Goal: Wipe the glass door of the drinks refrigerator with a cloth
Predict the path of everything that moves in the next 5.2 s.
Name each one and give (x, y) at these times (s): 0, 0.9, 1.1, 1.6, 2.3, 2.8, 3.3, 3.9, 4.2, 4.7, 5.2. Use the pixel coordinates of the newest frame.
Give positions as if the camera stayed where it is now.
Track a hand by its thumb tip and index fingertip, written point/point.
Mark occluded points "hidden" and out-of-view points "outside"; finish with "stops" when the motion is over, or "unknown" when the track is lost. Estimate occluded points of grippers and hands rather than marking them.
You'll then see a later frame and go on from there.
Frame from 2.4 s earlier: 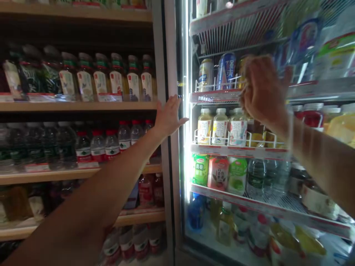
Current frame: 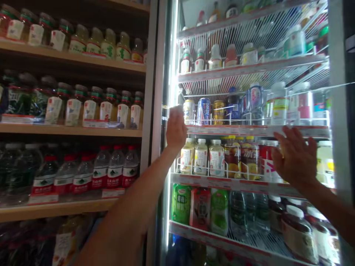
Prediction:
small pale cloth: (177, 113) (198, 130) (193, 127) (189, 132) (190, 149) (188, 143) (252, 159) (313, 158) (329, 146) (354, 236) (287, 134)
left hand: (190, 127)/(194, 113) (194, 142)/(202, 129) (193, 142)/(202, 128) (198, 148)/(201, 131) (193, 165)/(194, 148) (195, 161)/(200, 148) (237, 167)/(260, 156) (289, 164)/(305, 150) (319, 175)/(336, 162) (350, 238)/outside (280, 164)/(300, 151)
right hand: (274, 149)/(272, 132) (273, 148)/(274, 132) (273, 149)/(274, 133) (274, 150)/(277, 134) (273, 154)/(275, 136) (273, 154)/(273, 137) (297, 166)/(300, 146) outside outside outside (341, 188)/(350, 165)

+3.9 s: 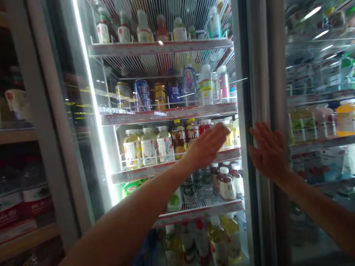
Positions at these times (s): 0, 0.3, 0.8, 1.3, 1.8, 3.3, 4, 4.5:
small pale cloth: (223, 130) (232, 119) (246, 177) (206, 113) (163, 141) (169, 200) (179, 203) (195, 166)
left hand: (210, 139)/(219, 125) (228, 142)/(237, 130) (244, 180)/(252, 180) (205, 140)/(215, 126) (157, 159)/(168, 148) (158, 218)/(169, 205) (168, 214)/(180, 206) (193, 196)/(202, 184)
right hand: (249, 145)/(251, 127) (257, 151)/(261, 132) (267, 151)/(269, 132) (237, 149)/(238, 130) (196, 148)/(191, 131) (182, 193)/(171, 181) (203, 197)/(194, 183) (235, 200)/(230, 184)

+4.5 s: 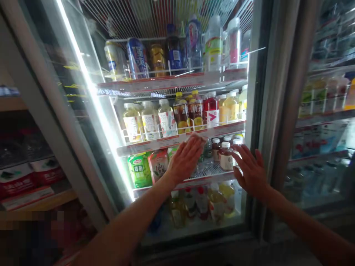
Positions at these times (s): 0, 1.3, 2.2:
small pale cloth: (197, 140) (216, 115) (190, 124)
left hand: (195, 166)/(204, 155) (216, 139)/(224, 124) (166, 158)/(154, 141)
right hand: (234, 167)/(231, 153) (239, 157)/(239, 142) (182, 144)/(181, 129)

